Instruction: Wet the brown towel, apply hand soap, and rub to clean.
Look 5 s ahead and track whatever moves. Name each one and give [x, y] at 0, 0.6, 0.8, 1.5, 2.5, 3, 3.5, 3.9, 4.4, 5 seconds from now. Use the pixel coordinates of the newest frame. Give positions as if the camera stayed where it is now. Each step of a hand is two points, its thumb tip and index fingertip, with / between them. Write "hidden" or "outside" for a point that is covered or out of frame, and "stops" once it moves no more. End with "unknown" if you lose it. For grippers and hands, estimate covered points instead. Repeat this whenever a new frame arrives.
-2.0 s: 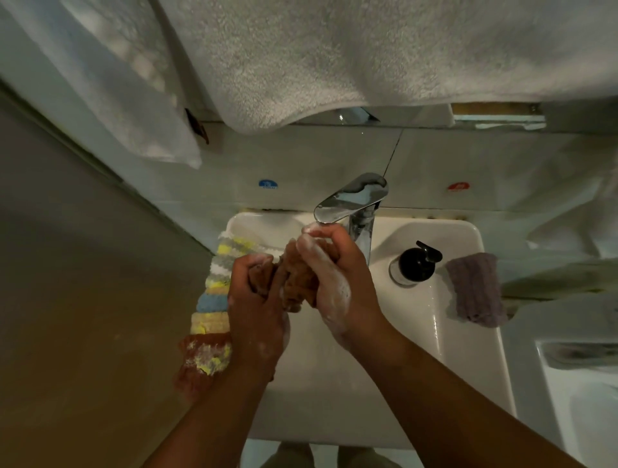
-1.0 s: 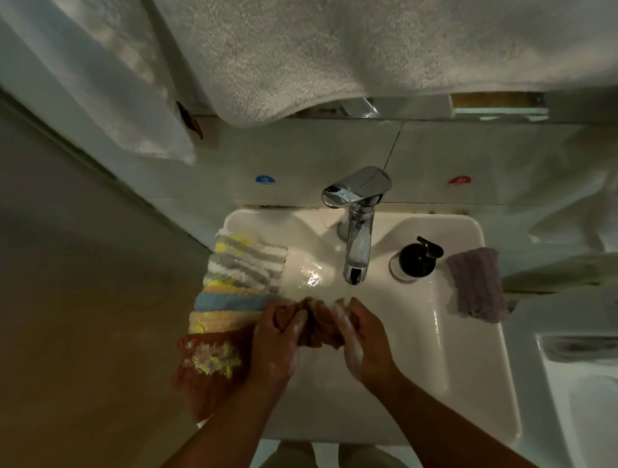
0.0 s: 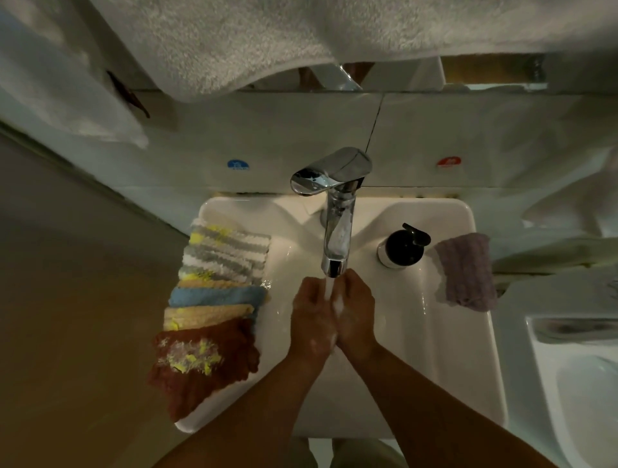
brown towel: [333, 294] [335, 293] [335, 292] [326, 317] [324, 319] [321, 314] [318, 310] [324, 297] [317, 310] [317, 310]
right hand: [332, 273]/[332, 293] [312, 274]/[312, 287] [338, 271]/[334, 289] [315, 330]/[310, 313] [334, 284]/[323, 302] [314, 289]/[319, 302] [335, 293]/[336, 278] [321, 287]/[324, 302] [319, 299]/[318, 283] [318, 293]/[313, 288]

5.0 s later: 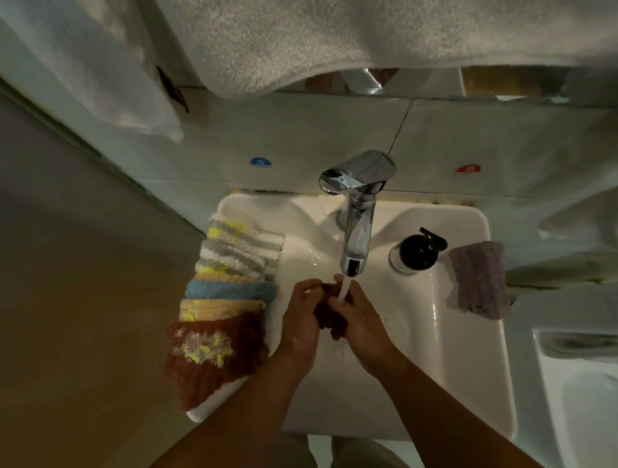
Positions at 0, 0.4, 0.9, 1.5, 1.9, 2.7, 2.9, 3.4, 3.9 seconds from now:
left hand: [317, 289]/[326, 285] [324, 282]/[332, 305] [328, 279]/[334, 300] [329, 292]/[325, 276] [322, 282]/[329, 299] [327, 285]/[328, 286] [325, 277]/[336, 295] [323, 284]/[330, 294] [322, 290]/[328, 279]
right hand: [332, 292]/[326, 286] [341, 284]/[333, 306] [344, 286]/[337, 298] [339, 305]/[335, 284] [339, 283]/[333, 302] [338, 289]/[335, 297] [343, 281]/[332, 301] [334, 287]/[334, 297] [345, 286]/[336, 291]

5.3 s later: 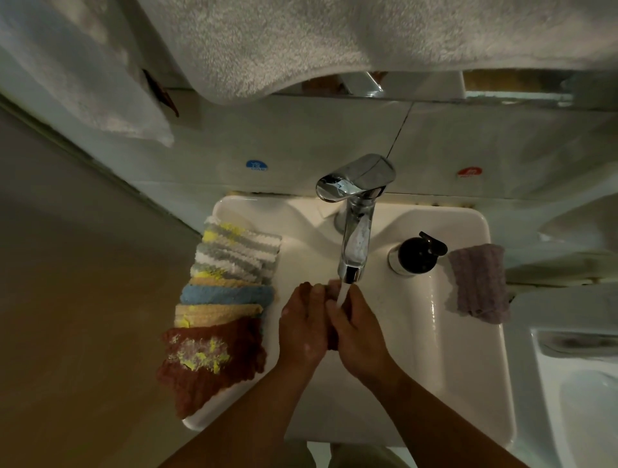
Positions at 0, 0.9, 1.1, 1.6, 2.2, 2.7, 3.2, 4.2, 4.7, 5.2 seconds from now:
left hand: [315, 283]/[327, 299] [313, 283]/[321, 296] [312, 285]/[326, 301] [322, 286]/[331, 294] [333, 298]/[331, 298] [316, 295]/[328, 296] [336, 305]/[338, 288] [320, 291]/[325, 296] [331, 292]/[330, 301] [330, 296]/[332, 297]
right hand: [328, 298]/[326, 295] [319, 295]/[320, 298] [326, 286]/[325, 299] [342, 286]/[335, 303] [318, 293]/[322, 309] [334, 300]/[327, 302] [340, 297]/[332, 291] [336, 302]/[325, 304] [335, 293]/[328, 312] [335, 295]/[330, 309]

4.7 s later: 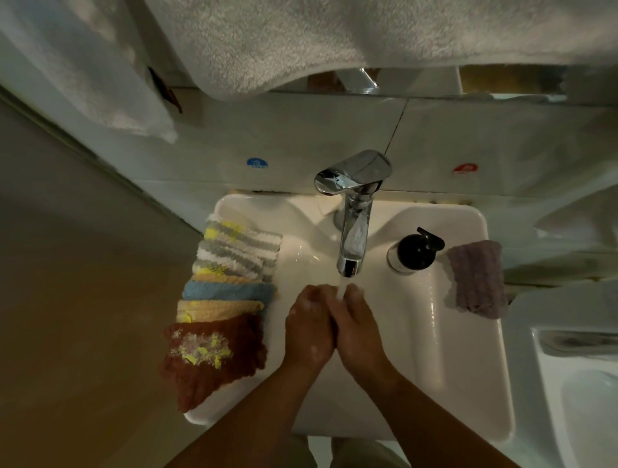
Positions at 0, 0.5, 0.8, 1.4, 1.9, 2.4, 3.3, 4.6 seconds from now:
brown towel: [333, 323] [334, 320] [336, 317] [338, 313] [340, 313] [341, 312] hidden [339, 316]
left hand: [331, 288]/[329, 297] [329, 291]/[331, 293] [321, 291]/[326, 305] [317, 306]/[323, 291] [326, 309]/[330, 292] [321, 319]/[326, 296] [320, 285]/[326, 289] [320, 308]/[318, 296]
right hand: [334, 289]/[328, 307] [335, 290]/[330, 305] [318, 296]/[324, 312] [361, 292]/[345, 293] [357, 297]/[349, 296] [344, 333]/[342, 294] [322, 291]/[317, 308] [365, 278]/[347, 296]

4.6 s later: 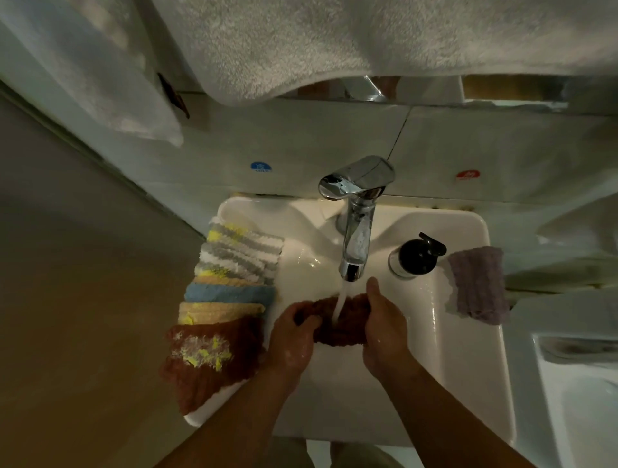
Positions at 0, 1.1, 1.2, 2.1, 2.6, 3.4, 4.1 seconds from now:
brown towel: [340, 320] hidden hidden hidden hidden [337, 324] [327, 249]
left hand: [321, 312]/[319, 300] [333, 297]/[332, 305] [327, 289]/[331, 304] [337, 301]/[331, 292] [325, 289]/[336, 295] [330, 296]/[337, 291] [312, 226]/[327, 223]
right hand: [366, 282]/[348, 300] [329, 297]/[337, 308] [330, 291]/[334, 308] [320, 293]/[330, 301] [330, 292]/[325, 297] [341, 296]/[331, 293] [326, 228]/[335, 173]

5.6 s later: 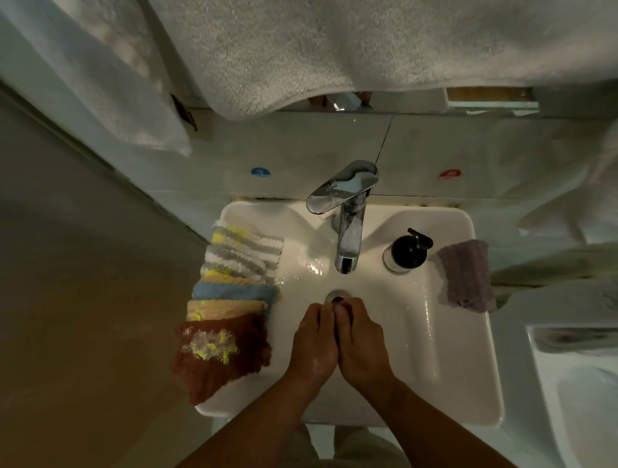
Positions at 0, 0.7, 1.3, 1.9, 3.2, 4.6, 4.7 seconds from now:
brown towel: [337, 318] [334, 331] stops
left hand: [329, 304]/[341, 316] [326, 303]/[340, 319] [328, 301]/[331, 321] [322, 323]/[322, 311] [291, 341]/[289, 323] [271, 320]/[283, 325] [274, 312]/[292, 315]
right hand: [339, 307]/[333, 309] [337, 299]/[328, 313] [337, 305]/[335, 323] [342, 321]/[336, 311] [365, 354]/[364, 300] [395, 324]/[395, 314] [395, 305]/[385, 302]

